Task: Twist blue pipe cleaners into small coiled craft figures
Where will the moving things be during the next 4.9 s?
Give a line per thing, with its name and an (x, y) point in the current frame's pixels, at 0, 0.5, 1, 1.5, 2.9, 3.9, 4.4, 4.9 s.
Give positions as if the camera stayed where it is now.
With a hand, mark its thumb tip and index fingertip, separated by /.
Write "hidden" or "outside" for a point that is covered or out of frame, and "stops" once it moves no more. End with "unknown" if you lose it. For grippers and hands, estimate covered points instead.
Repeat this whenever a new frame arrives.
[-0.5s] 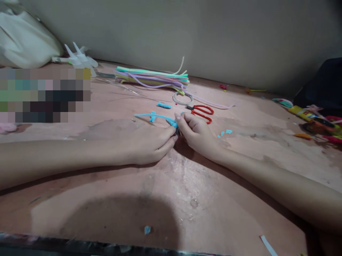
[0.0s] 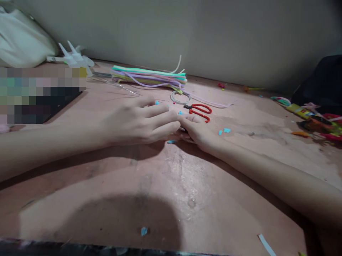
long blue pipe cleaner: (167, 125) (173, 133) (155, 132) (174, 124) (169, 121) (170, 120) (155, 128) (173, 123)
left hand: (173, 133)/(167, 129) (173, 124)/(164, 131) (168, 121)/(162, 129) (167, 130)/(161, 133) (169, 127)/(165, 133) (171, 131)/(164, 131) (180, 112)/(167, 130) (185, 124)/(164, 140)
right hand: (168, 118)/(185, 131) (162, 125)/(171, 135) (160, 120)/(169, 134) (160, 126)/(171, 137) (169, 125)/(172, 127) (169, 117)/(173, 132) (172, 114)/(166, 127) unknown

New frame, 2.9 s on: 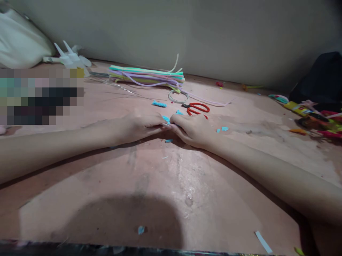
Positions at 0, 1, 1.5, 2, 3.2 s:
long blue pipe cleaner: (166, 120) (167, 119) (152, 127) (170, 122) (166, 119)
left hand: (167, 127)/(163, 132) (168, 130)/(161, 130) (176, 111)/(164, 129) (181, 123)/(161, 139) (175, 133)/(172, 142)
right hand: (166, 124)/(170, 126) (166, 116)/(171, 131) (169, 113)/(164, 126) unknown

